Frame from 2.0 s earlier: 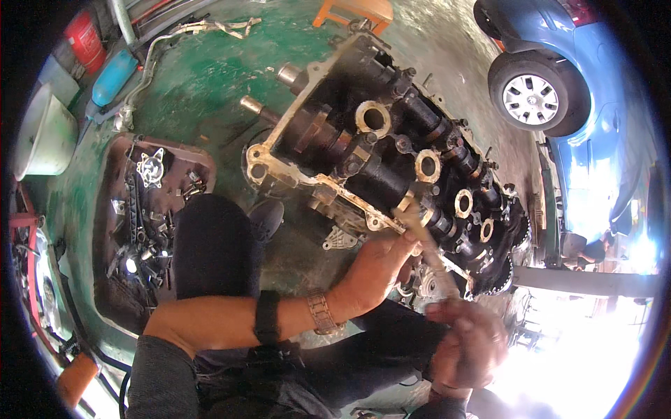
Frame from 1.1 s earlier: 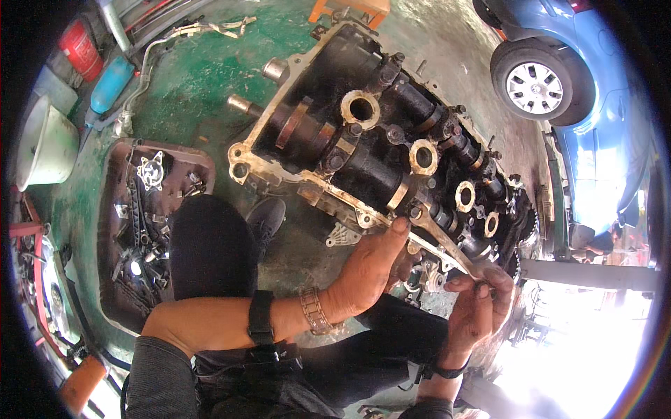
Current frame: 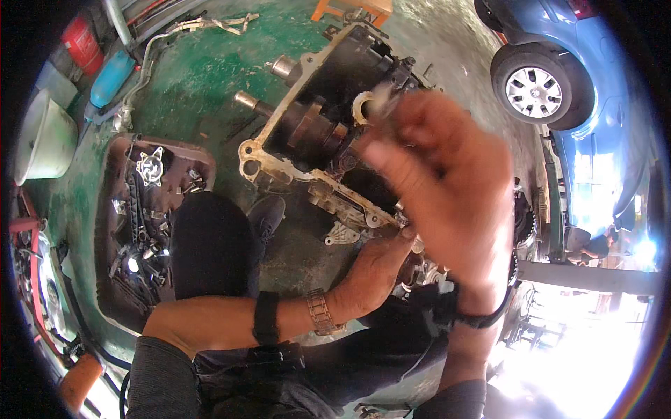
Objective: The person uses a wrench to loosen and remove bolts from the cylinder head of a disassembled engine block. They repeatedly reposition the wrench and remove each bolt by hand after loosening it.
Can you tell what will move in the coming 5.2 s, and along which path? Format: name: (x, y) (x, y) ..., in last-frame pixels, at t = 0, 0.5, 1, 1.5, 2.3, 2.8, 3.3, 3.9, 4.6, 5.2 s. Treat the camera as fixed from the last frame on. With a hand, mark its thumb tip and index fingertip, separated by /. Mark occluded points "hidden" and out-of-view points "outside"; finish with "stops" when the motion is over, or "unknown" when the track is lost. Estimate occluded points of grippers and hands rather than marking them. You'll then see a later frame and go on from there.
metal combination wrench: (386, 108) (469, 206) (420, 267) (336, 193) (478, 212) (514, 221) (472, 229) (460, 228) (456, 225) (440, 239)
left hand: (416, 233)/(421, 256) (414, 229)/(419, 265) (413, 234)/(408, 271) (413, 242)/(411, 271) (422, 234)/(420, 266) (422, 235)/(420, 265) (420, 236)/(416, 266) (417, 236)/(419, 268) (417, 236)/(417, 268) (424, 241)/(411, 268)
right hand: (375, 151)/(386, 116) (494, 189)/(506, 192) (401, 328)/(403, 308) (352, 223)/(358, 193) (494, 165)/(507, 168) (559, 251)/(561, 238) (508, 290)/(512, 278) (491, 279)/(491, 283) (479, 284)/(481, 282) (412, 303)/(421, 292)

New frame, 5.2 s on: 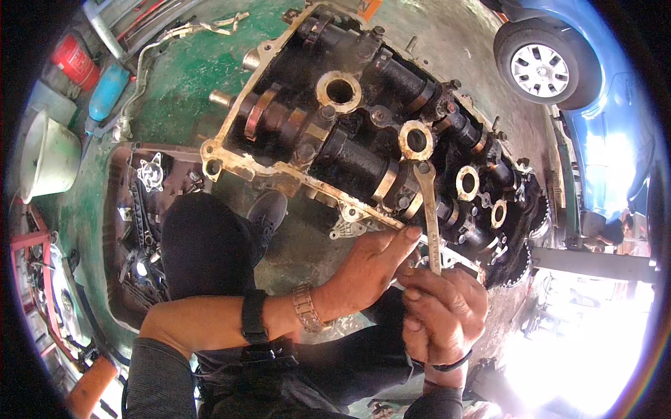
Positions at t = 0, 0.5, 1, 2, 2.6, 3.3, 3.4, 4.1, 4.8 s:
metal combination wrench: (433, 233) (373, 192) (429, 100) (473, 210) (402, 244) (453, 112) (460, 117) (470, 216) (319, 214)
left hand: (417, 235)/(407, 264) (422, 250)/(412, 277) (422, 228)/(411, 267) (418, 229)/(415, 262) (412, 229)/(405, 257) (422, 229)/(416, 263) (421, 229)/(416, 264) (417, 230)/(411, 265) (430, 229)/(426, 220)
right hand: (401, 306)/(410, 295) (329, 254)/(316, 223) (410, 65)/(423, 44) (487, 241)/(501, 234) (363, 310)/(367, 289) (445, 69)/(459, 73) (458, 73)/(472, 78) (482, 258)/(506, 248) (322, 236)/(327, 208)

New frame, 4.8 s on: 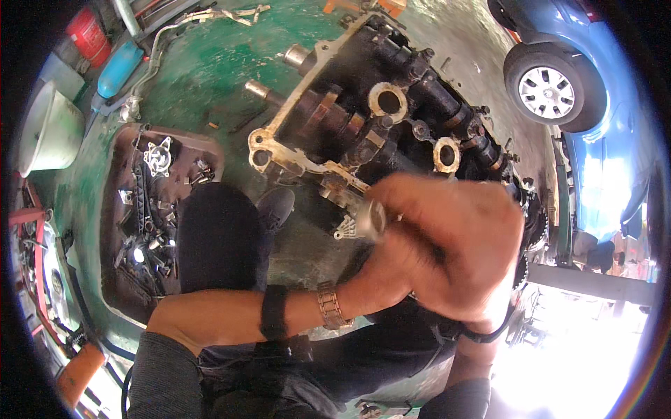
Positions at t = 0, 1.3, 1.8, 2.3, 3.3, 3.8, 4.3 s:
metal combination wrench: (375, 215) (488, 224) (452, 248) (442, 155) (508, 189) (487, 238) (461, 250)
left hand: (446, 235)/(441, 227) (435, 238)/(427, 265) (430, 240)/(420, 263) (437, 250)/(427, 254) (439, 238)/(435, 266) (438, 237)/(427, 268) (436, 237)/(418, 266)
right hand: (377, 235)/(383, 209) (504, 263)/(531, 246) (394, 336)/(422, 296) (405, 165)/(422, 157) (534, 179)/(537, 186) (505, 264)/(511, 250) (423, 281)/(462, 271)

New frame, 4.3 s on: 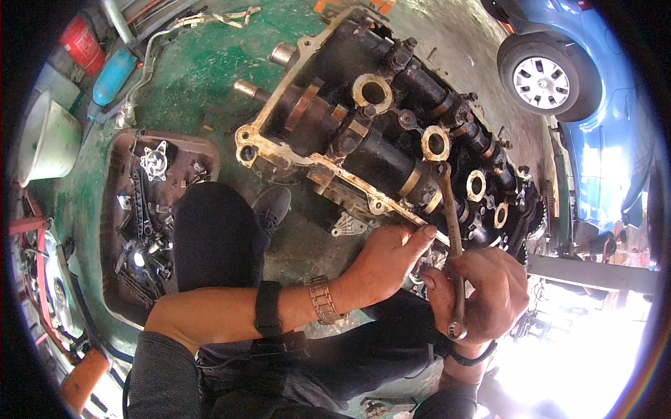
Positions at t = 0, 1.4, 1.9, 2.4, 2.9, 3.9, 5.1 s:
metal combination wrench: (454, 239) (483, 225) (473, 224) (482, 220) (490, 224) (485, 215) (433, 240)
left hand: (431, 229)/(414, 259) (432, 230)/(413, 265) (430, 229)/(413, 263) (433, 231)/(421, 262) (433, 228)/(419, 263) (431, 230)/(419, 263) (429, 248)/(424, 248)
right hand: (416, 272)/(455, 260) (513, 261)/(507, 250) (477, 259)/(490, 245) (519, 256)/(507, 247) (525, 260)/(512, 251) (526, 231)/(508, 228) (395, 284)/(418, 260)

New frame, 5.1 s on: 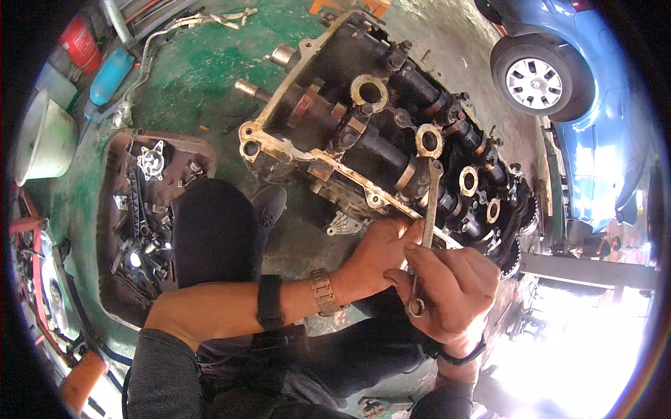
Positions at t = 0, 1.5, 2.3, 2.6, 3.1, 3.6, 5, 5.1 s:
metal combination wrench: (428, 233) (484, 195) (491, 229) (482, 226) (475, 213) (460, 210) (407, 204) (359, 214)
left hand: (424, 243)/(418, 243) (430, 223)/(421, 253) (429, 225)/(419, 251) (428, 223)/(417, 252) (428, 220)/(412, 254) (427, 220)/(416, 255) (427, 240)/(425, 249) (432, 235)/(426, 245)
right hand: (392, 276)/(414, 252) (503, 214)/(523, 205) (524, 295)/(527, 268) (514, 291)/(514, 270) (509, 262)/(505, 248) (483, 256)/(479, 233) (367, 255)/(358, 219) (372, 224)/(366, 194)

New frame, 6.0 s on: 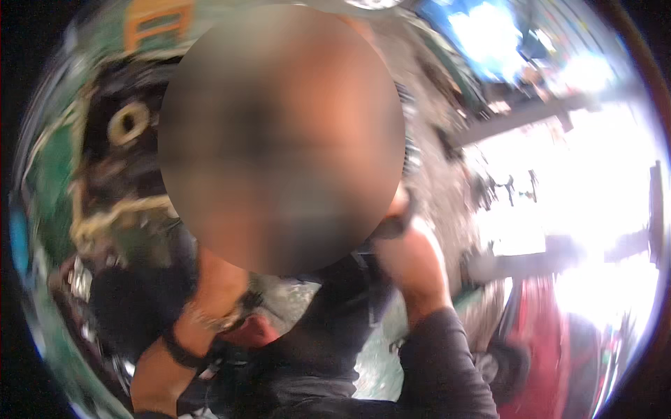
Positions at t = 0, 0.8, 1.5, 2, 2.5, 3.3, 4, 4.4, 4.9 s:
metal combination wrench: hidden (264, 144) (291, 112) (311, 93) (295, 108) (296, 113) (301, 113) (299, 114) (297, 127)
left hand: (251, 199)/(261, 209) (252, 189)/(273, 212) (264, 189)/(283, 210) stops
right hand: (280, 61)/(314, 34) (324, 74)/(326, 59) (295, 69)/(313, 34) (362, 61)/(358, 47) (343, 76)/(339, 61) (347, 86)/(342, 71) (348, 93)/(342, 76) (348, 92)/(345, 78) (332, 115)/(330, 125)

